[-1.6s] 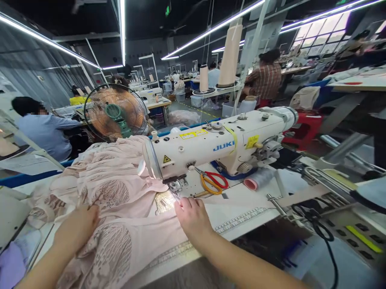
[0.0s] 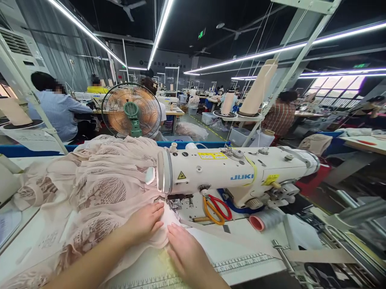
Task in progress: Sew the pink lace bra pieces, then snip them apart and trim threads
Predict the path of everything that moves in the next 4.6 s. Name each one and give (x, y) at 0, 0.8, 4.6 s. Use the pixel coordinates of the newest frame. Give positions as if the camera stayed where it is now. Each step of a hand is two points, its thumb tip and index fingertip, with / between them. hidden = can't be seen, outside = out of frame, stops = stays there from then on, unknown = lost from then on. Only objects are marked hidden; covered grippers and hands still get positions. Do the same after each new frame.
pink lace bra piece: (100, 233) (102, 225) (103, 235)
right hand: (172, 249)/(165, 233) (172, 249)/(167, 235) (168, 227)/(164, 232)

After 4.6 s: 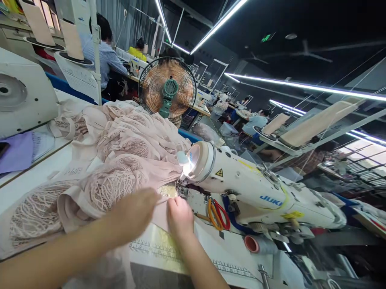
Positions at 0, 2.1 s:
pink lace bra piece: (115, 253) (118, 181)
right hand: (173, 207)/(167, 208) (172, 230)/(169, 213)

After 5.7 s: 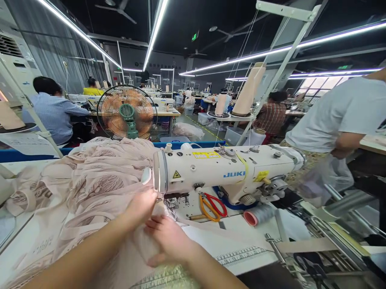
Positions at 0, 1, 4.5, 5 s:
pink lace bra piece: (124, 249) (98, 231) (105, 175) (105, 175)
pink lace bra piece: hidden hidden (175, 278) (113, 221)
left hand: (156, 201)/(157, 204) (160, 222)/(164, 210) unknown
right hand: (148, 267)/(142, 229) (166, 254)/(164, 236) (204, 259)/(204, 262) (162, 225)/(156, 223)

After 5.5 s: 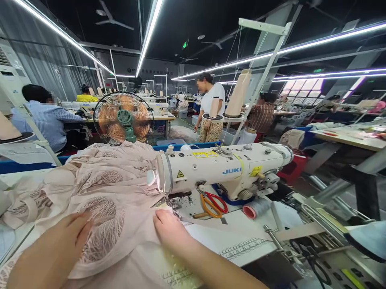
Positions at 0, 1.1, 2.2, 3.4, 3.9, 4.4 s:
pink lace bra piece: (107, 229) (98, 231) (118, 209) (112, 209) (109, 205) (104, 202)
pink lace bra piece: hidden hidden hidden (138, 267) (126, 260) (113, 252)
left hand: (94, 223)/(98, 217) (169, 222)/(168, 210) (152, 233)/(170, 225) (148, 212)/(160, 206) (90, 249)/(108, 227) (96, 213)/(95, 221)
right hand: (159, 229)/(153, 220) (179, 260)/(167, 242) (178, 244)/(168, 239) outside/(142, 286) unknown

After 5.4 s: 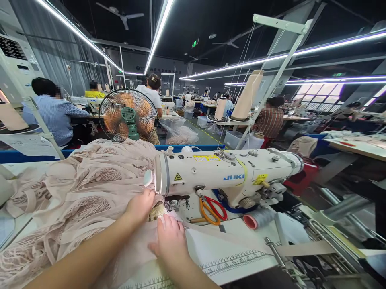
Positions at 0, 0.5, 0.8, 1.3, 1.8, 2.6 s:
pink lace bra piece: (124, 253) (99, 250) (95, 248) (95, 243) (98, 234) (100, 233)
left hand: (148, 203)/(152, 202) (158, 234)/(167, 224) (160, 226)/(167, 217) (159, 224)/(165, 216) (159, 224)/(165, 215) (159, 233)/(168, 228)
right hand: (148, 245)/(157, 222) (144, 267)/(143, 240) (162, 251)/(156, 235) (170, 251)/(164, 237) (172, 249)/(165, 236) (169, 243)/(165, 229)

